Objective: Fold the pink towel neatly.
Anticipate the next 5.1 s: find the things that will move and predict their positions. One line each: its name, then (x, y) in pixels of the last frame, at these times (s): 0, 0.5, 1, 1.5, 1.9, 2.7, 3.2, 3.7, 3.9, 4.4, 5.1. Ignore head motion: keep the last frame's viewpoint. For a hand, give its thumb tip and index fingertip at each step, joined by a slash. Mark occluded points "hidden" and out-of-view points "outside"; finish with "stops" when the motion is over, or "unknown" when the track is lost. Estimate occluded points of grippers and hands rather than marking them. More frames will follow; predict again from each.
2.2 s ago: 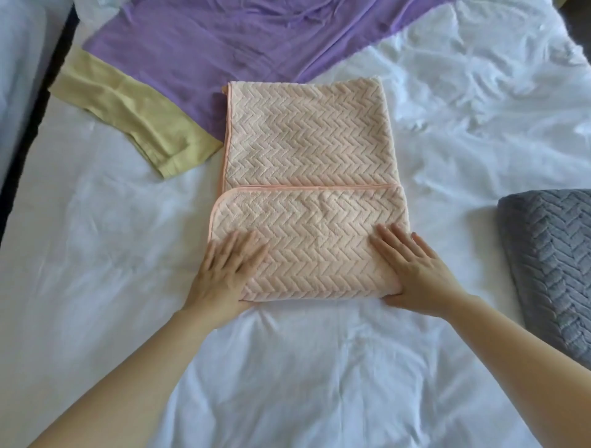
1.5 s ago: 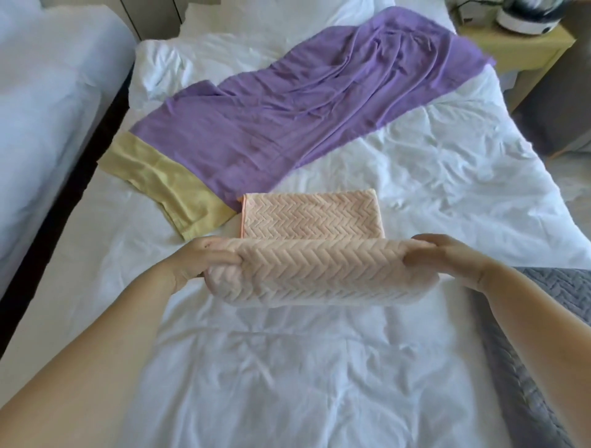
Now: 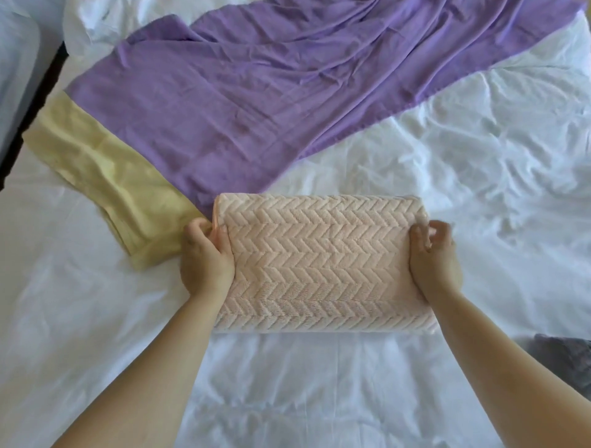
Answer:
pink herringbone towel: (325, 263) (319, 262) (319, 262) (323, 265) (374, 333) outside outside outside outside outside outside
left hand: (219, 228)/(204, 224) (304, 250)/(290, 210) (304, 246)/(291, 209) (247, 257)/(230, 275) (275, 300)/(260, 293) outside outside outside outside outside outside
right hand: (418, 225)/(424, 226) (348, 242)/(360, 207) (343, 238)/(355, 206) (394, 254)/(411, 256) (508, 360)/(525, 355) outside outside outside outside outside outside

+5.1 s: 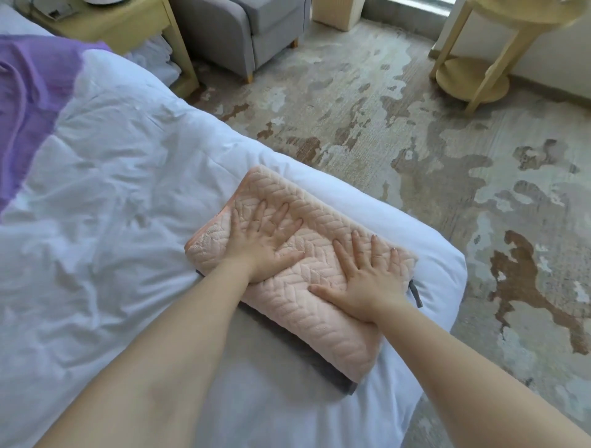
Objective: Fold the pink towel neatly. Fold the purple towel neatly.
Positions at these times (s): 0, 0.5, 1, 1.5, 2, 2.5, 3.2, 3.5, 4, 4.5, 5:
purple towel with yellow band: (30, 97) (30, 97) (30, 97) outside outside hidden outside hidden outside hidden hidden
left hand: (302, 252)/(300, 213) (86, 332)/(89, 314) outside outside unknown
right hand: (314, 284)/(337, 234) (209, 307)/(207, 289) (64, 388)/(61, 349) (80, 385)/(80, 344) unknown

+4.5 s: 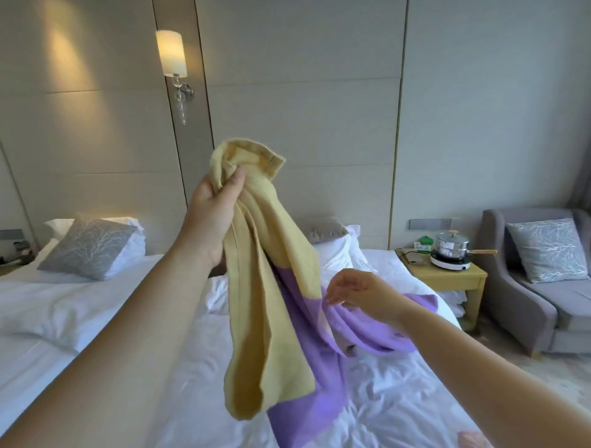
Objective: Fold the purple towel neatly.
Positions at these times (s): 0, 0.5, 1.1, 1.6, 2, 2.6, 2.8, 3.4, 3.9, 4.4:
purple towel with yellow band: (300, 328) (291, 339) (332, 350) (321, 355) (325, 340) (331, 350) (332, 352) (324, 353) (310, 345) (312, 396)
left hand: (241, 167)/(246, 169) (219, 200)/(210, 197) (309, 203)/(313, 215) (318, 259)/(318, 242) (296, 191)/(301, 196) (322, 237)/(329, 246) (320, 223)/(319, 233) (318, 237)/(330, 233) (274, 216)/(276, 225) (307, 260)/(301, 250)
right hand: (334, 294)/(330, 295) (305, 254)/(308, 262) (324, 291)/(319, 288) (310, 238)/(313, 249) (340, 301)/(338, 307) (320, 224)/(320, 236) (333, 253)/(328, 264) (319, 227)/(316, 237) (345, 294)/(341, 305) (321, 332)/(315, 334)

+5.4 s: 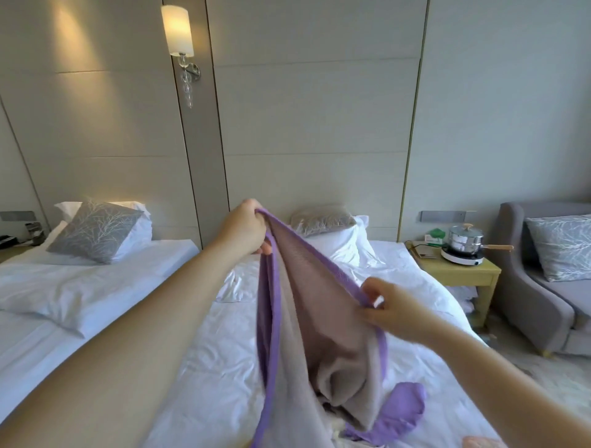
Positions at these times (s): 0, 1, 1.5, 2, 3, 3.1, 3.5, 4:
purple towel with yellow band: (316, 356) (296, 336) (285, 341) (293, 368) (308, 344) (307, 346) (307, 368) (334, 389)
left hand: (250, 213)/(265, 216) (265, 136)/(262, 143) (193, 184)/(194, 189) (253, 253)/(236, 242) (305, 193)/(306, 193) (302, 193)/(303, 192) (278, 252)/(271, 252) (343, 276)/(342, 276)
right hand: (361, 313)/(362, 305) (305, 285)/(313, 300) (342, 267)/(331, 273) (361, 304)/(362, 308) (338, 344)/(346, 331) (329, 351)/(340, 343) (355, 290)/(367, 296) (348, 298)/(349, 309)

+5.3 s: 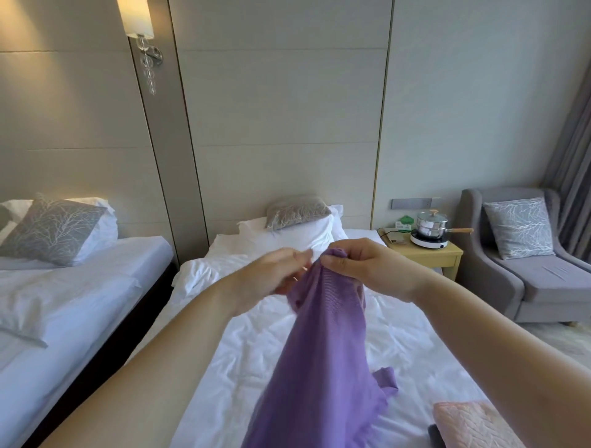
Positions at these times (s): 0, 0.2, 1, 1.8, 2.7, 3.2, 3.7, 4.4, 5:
purple towel with yellow band: (321, 369) (316, 367) (312, 370) (296, 376) (301, 401) (296, 392) (296, 404) (259, 366) (245, 380)
left hand: (311, 254)/(312, 272) (312, 251)/(321, 267) (313, 264)/(315, 271) (306, 264)/(314, 270) (287, 299)/(303, 300) (308, 287)/(300, 283) (302, 282)/(304, 279) (199, 206)/(187, 204) (213, 196)/(203, 188)
right hand: (319, 255)/(346, 271) (318, 271)/(337, 286) (337, 281)/(351, 294) (316, 286)/(320, 275) (320, 302)/(317, 296) (319, 292)/(328, 281) (306, 298)/(309, 294) (295, 292)/(294, 297) (286, 307)/(270, 294)

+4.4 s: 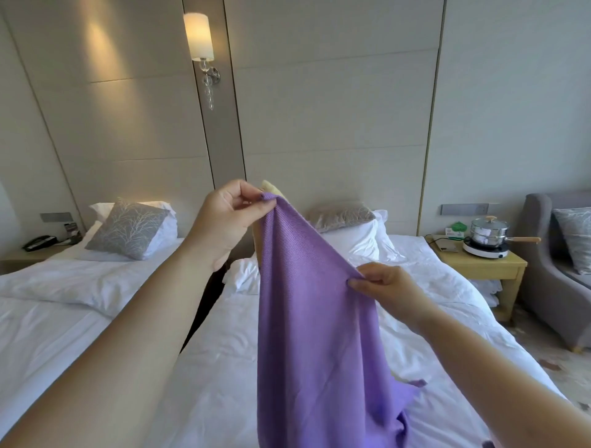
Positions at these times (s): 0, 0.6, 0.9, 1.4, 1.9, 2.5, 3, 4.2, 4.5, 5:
purple towel with yellow band: (319, 342) (306, 354) (305, 350) (317, 336) (332, 351) (316, 318) (305, 327) (328, 331) (346, 351) (338, 321)
left hand: (272, 203)/(265, 201) (281, 195)/(275, 188) (287, 185)/(288, 175) (220, 221)/(223, 221) (345, 263)/(338, 263) (278, 182)/(285, 180) (290, 204)/(306, 199) (295, 218)/(280, 206) (357, 244)/(358, 254) (349, 180)/(353, 184)
right hand: (349, 283)/(348, 287) (340, 297)/(324, 284) (316, 312)/(306, 308) (336, 259)/(351, 269) (350, 278)/(351, 271) (353, 293)/(361, 299) (332, 290)/(330, 288) (364, 235)/(368, 243) (357, 249)/(355, 254) (375, 287)/(364, 284)

